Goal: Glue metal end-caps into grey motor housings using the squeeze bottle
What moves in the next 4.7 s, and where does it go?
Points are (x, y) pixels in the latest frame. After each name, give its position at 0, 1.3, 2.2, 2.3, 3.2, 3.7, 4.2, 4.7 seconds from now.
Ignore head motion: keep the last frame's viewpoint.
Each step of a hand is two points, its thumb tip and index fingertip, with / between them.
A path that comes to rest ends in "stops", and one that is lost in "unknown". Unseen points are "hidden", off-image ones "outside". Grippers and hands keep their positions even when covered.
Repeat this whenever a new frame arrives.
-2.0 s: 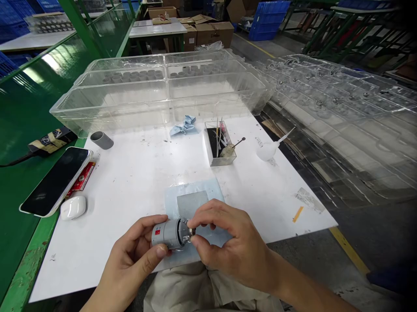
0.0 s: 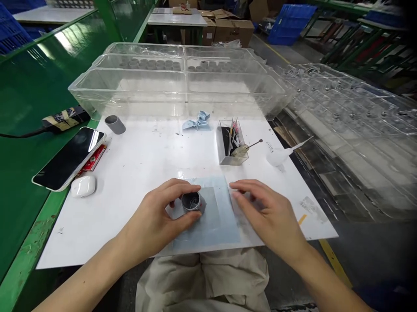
grey motor housing with red label: (192, 204) (195, 208) (195, 215) (197, 220) (197, 223) (199, 222) (197, 217) (167, 212)
studded metal end-cap: hidden (195, 209) (195, 213) (197, 218) hidden hidden (197, 214) (183, 212)
thin metal applicator rod: (252, 145) (226, 199) (281, 138) (265, 140) (215, 221) (219, 218) (281, 139) (252, 145)
left hand: (197, 211)/(203, 191) (197, 217)/(202, 196) (195, 223)/(201, 203) (195, 224)/(204, 208) (195, 227)/(210, 209) (194, 227)/(213, 207) (194, 222)/(205, 203) (172, 218)/(180, 198)
right hand: (236, 193)/(231, 186) (229, 202)/(224, 193) (295, 134)/(291, 134) (272, 137)/(267, 139) (218, 222)/(213, 217) (224, 221)/(215, 218) (295, 134)/(291, 136) (289, 162)/(296, 158)

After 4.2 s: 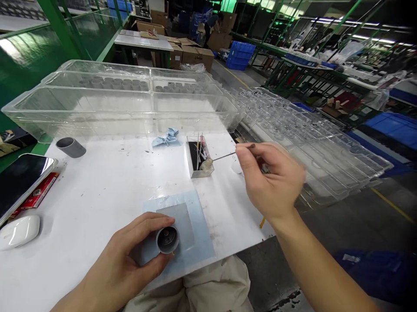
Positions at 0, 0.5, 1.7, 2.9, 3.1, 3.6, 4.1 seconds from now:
grey motor housing with red label: (167, 240) (136, 240) (141, 236) (141, 237) (140, 237) (141, 239) (126, 228)
studded metal end-cap: (167, 237) (154, 236) (142, 225) (142, 227) (142, 227) (141, 228) (126, 212)
thin metal applicator rod: (231, 154) (214, 159) stops
white glue squeeze bottle: (238, 167) (238, 167) hidden (197, 215) (200, 215) (249, 165) (241, 164)
left hand: (165, 246)/(174, 223) (141, 246)/(151, 220) (144, 248)/(151, 218) (144, 248)/(154, 219) (143, 248)/(153, 218) (142, 242)/(152, 221) (130, 227)/(137, 200)
right hand: (239, 150)/(236, 152) (244, 170)/(249, 166) unknown

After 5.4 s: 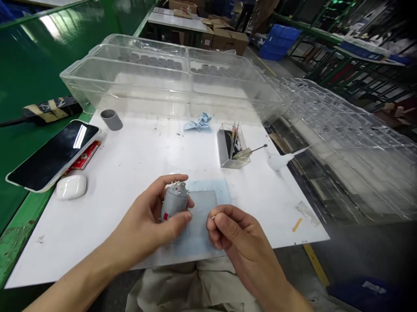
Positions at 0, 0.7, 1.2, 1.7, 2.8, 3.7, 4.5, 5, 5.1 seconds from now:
grey motor housing with red label: (174, 205) (178, 217) (181, 221) (186, 224) (186, 225) (203, 232) stops
studded metal end-cap: (177, 188) (181, 199) (185, 204) (190, 209) (189, 209) (203, 220) (205, 223) (209, 227) (210, 228)
left hand: (192, 209)/(187, 180) (207, 218)/(193, 192) (210, 231)/(195, 194) (222, 233)/(197, 200) (220, 233)/(199, 203) (217, 237)/(204, 204) (215, 234)/(208, 207) (209, 235)/(217, 211) (210, 236)/(221, 214)
right hand: (215, 212)/(209, 218) (208, 226)/(205, 231) (215, 236)/(202, 227) (218, 242)/(217, 243) (221, 244)/(219, 246) (224, 229)/(226, 229) (225, 232)/(225, 232) (223, 232)/(223, 234) (224, 234)/(225, 238)

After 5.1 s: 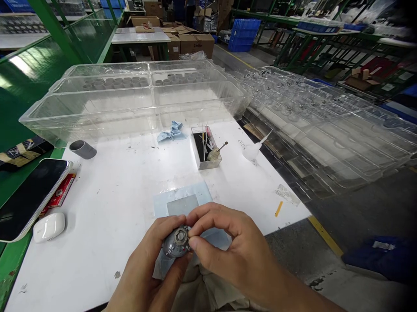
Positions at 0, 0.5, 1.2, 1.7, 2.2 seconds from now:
grey motor housing with red label: (175, 245) (176, 246) (166, 238) (156, 238) (156, 242)
studded metal end-cap: (180, 237) (181, 239) (168, 226) (158, 229) (158, 236)
thin metal applicator rod: (221, 147) (221, 147) (221, 147) (219, 148) (236, 191)
left hand: (183, 244)/(187, 221) (187, 246)/(188, 222) (168, 240)/(169, 209) (161, 238)/(169, 219) (163, 243)/(170, 232)
right hand: (192, 239)/(190, 244) (193, 243)/(189, 251) (212, 201)/(207, 199) (221, 141)/(219, 140) (247, 186)/(237, 187)

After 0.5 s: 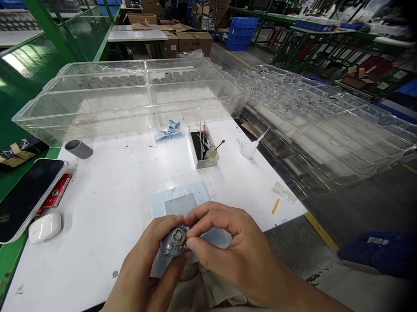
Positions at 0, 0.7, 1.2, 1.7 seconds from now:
grey motor housing with red label: (173, 244) (164, 237) (153, 237) (154, 241)
studded metal end-cap: (178, 237) (165, 225) (155, 228) (156, 234)
thin metal applicator rod: (218, 146) (218, 146) (215, 146) (228, 189)
left hand: (184, 245)/(185, 220) (165, 238)/(167, 208) (159, 237)/(166, 217) (160, 241)/(168, 231)
right hand: (191, 241)/(186, 249) (209, 200)/(204, 197) (218, 139)/(216, 139) (242, 184)/(233, 185)

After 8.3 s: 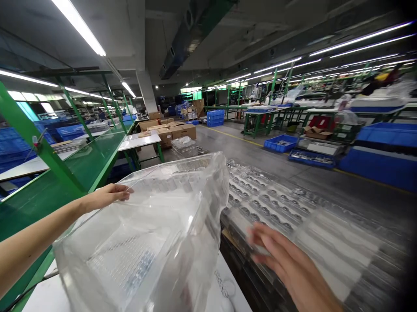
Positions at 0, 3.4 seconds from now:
large clear plastic tray of housings: (150, 234) (119, 230)
left hand: (133, 194)/(134, 193) (147, 241)/(147, 231)

